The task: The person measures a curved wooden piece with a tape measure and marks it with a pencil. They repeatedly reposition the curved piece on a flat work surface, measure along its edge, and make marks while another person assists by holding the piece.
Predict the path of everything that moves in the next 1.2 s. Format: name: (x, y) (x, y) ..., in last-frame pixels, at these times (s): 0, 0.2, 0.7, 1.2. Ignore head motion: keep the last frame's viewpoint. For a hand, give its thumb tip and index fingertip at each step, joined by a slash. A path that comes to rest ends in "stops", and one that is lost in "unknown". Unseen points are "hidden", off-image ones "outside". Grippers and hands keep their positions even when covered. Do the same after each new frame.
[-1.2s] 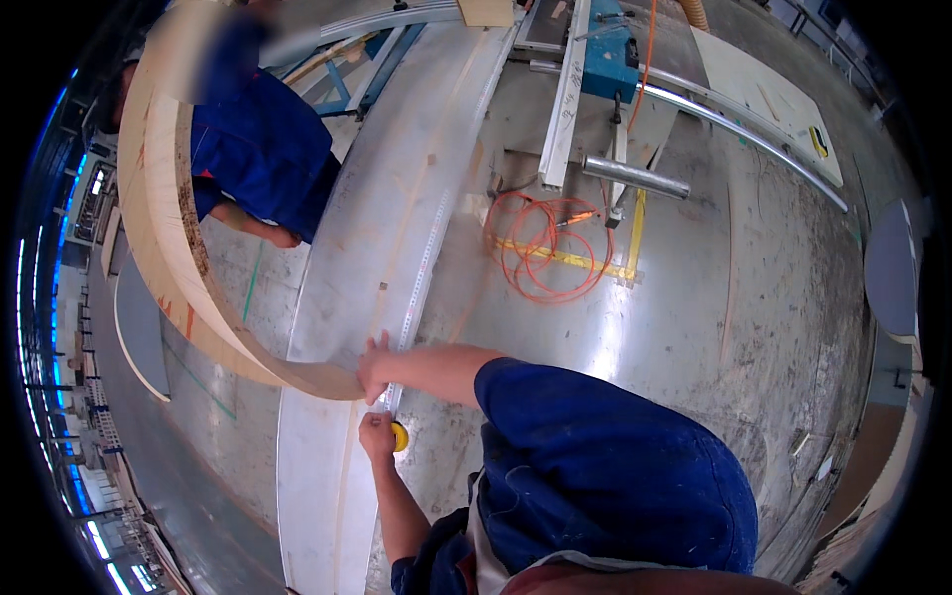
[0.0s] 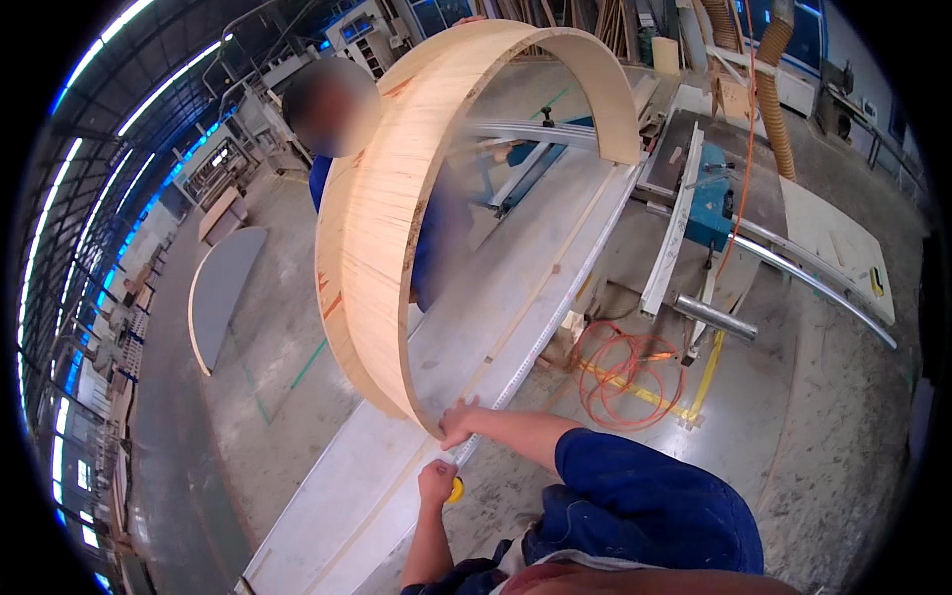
yellow tape measure: (455, 488) (457, 487) (459, 490) (467, 519)
curved wooden arch piece: (394, 171) (402, 169) (413, 177) (409, 179)
left hand: (456, 468)/(449, 472) (457, 465)/(452, 468) (460, 469)/(460, 469) (480, 498)/(485, 501)
right hand: (448, 448)/(447, 427) (450, 447)/(449, 427) (453, 448)/(451, 427) (459, 232)/(454, 239)

